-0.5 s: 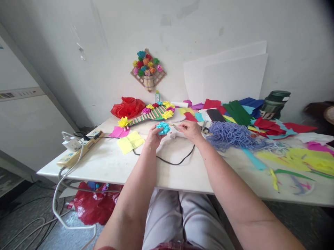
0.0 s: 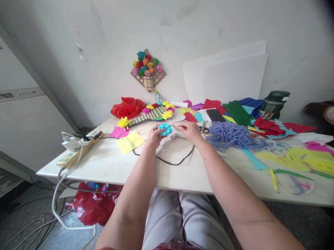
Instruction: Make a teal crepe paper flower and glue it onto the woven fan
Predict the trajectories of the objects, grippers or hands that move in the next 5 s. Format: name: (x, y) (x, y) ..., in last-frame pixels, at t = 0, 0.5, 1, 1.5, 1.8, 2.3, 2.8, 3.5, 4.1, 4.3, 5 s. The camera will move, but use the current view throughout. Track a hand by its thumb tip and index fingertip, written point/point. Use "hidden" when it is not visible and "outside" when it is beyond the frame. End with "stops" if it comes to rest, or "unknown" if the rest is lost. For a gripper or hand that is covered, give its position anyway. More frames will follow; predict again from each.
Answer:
thin wooden stick: (184, 128) (185, 130) (186, 130) (191, 131) (189, 132) (189, 132) (189, 132) (191, 133) (191, 132) (190, 133) (187, 132)
left hand: (165, 129)/(162, 126) (167, 131)/(165, 126) (168, 131)/(166, 127) (169, 131)/(168, 126) (169, 132)/(168, 122) (170, 133)/(168, 128) (170, 134)/(168, 129) (170, 133)/(169, 128) (165, 129)/(163, 127) stops
right hand: (177, 127)/(176, 128) (177, 129)/(172, 126) (177, 129)/(170, 125) (178, 129)/(171, 127) (177, 128)/(171, 125) (176, 129)/(170, 126) (176, 131)/(170, 126) (176, 130)/(171, 126) (176, 129)/(176, 130) stops

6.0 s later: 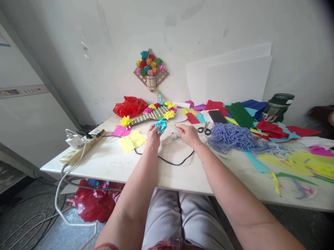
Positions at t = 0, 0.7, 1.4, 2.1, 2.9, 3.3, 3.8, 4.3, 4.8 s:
teal crepe paper flower: (161, 126) (161, 125) (162, 125) (161, 125) (162, 125) (163, 127) (167, 130) stops
left hand: (161, 126)/(157, 125) (161, 126)/(156, 125) (161, 126)/(157, 124) (161, 126)/(156, 124) (162, 126)/(157, 124) (165, 127)/(161, 122) (169, 129)/(166, 123) stops

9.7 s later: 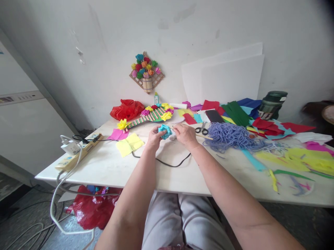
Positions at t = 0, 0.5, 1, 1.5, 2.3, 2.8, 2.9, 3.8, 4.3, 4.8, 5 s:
thin wooden stick: (189, 133) (188, 134) (188, 134) (188, 134) (190, 132) (189, 132) (189, 132) (184, 130) (180, 132) stops
left hand: (167, 131)/(164, 128) (167, 131)/(164, 128) (167, 131)/(164, 126) (167, 131)/(165, 126) (168, 132)/(166, 132) (161, 128)/(158, 127) (160, 127)/(158, 127) (165, 131)/(163, 130) (170, 134)/(168, 132) (165, 132)/(165, 130) (159, 130)/(159, 128)
right hand: (175, 129)/(172, 130) (175, 130)/(167, 125) (174, 132)/(168, 129) (174, 131)/(168, 128) (175, 130)/(169, 128) (176, 129)/(173, 128) (176, 128)/(173, 127) (172, 128)/(173, 127) (172, 134)/(171, 130) (172, 127)/(172, 127) (176, 124)/(174, 126)

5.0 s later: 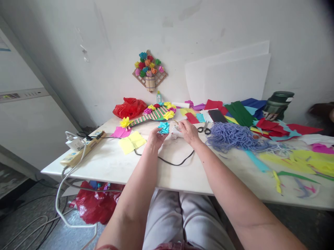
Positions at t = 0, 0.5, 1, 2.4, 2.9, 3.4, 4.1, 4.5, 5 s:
thin wooden stick: (184, 130) (187, 134) (188, 133) (187, 134) (187, 135) (188, 136) (187, 132) stops
left hand: (162, 129)/(161, 126) (159, 128)/(158, 125) (159, 128)/(160, 126) (161, 129)/(161, 127) (161, 130)/(161, 127) (162, 130)/(160, 127) (162, 130)/(161, 127) (164, 132)/(164, 128) (167, 134)/(167, 130)
right hand: (179, 123)/(177, 125) (175, 130)/(175, 132) (174, 132)/(174, 133) (173, 133)/(169, 131) (175, 135)/(165, 131) (175, 134)/(171, 129) (176, 132)/(175, 132) (177, 132)/(177, 132) (179, 131)/(179, 132)

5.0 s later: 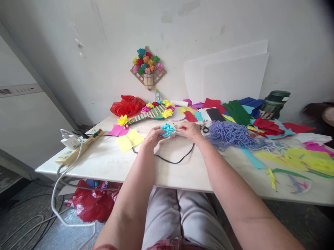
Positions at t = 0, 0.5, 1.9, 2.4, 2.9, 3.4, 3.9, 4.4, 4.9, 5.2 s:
teal crepe paper flower: (168, 130) (167, 129) (162, 125) (166, 123) (168, 117) (175, 114) (173, 115) (180, 119) (186, 122) (186, 123)
left hand: (166, 132)/(166, 128) (167, 130)/(165, 127) (161, 126)/(156, 123) (165, 125)/(160, 121) (168, 120)/(165, 118) (153, 120)/(153, 119) (151, 116)/(151, 114) stops
right hand: (177, 129)/(178, 130) (181, 128)/(181, 129) (188, 127)/(189, 126) (176, 125)/(177, 123) unknown

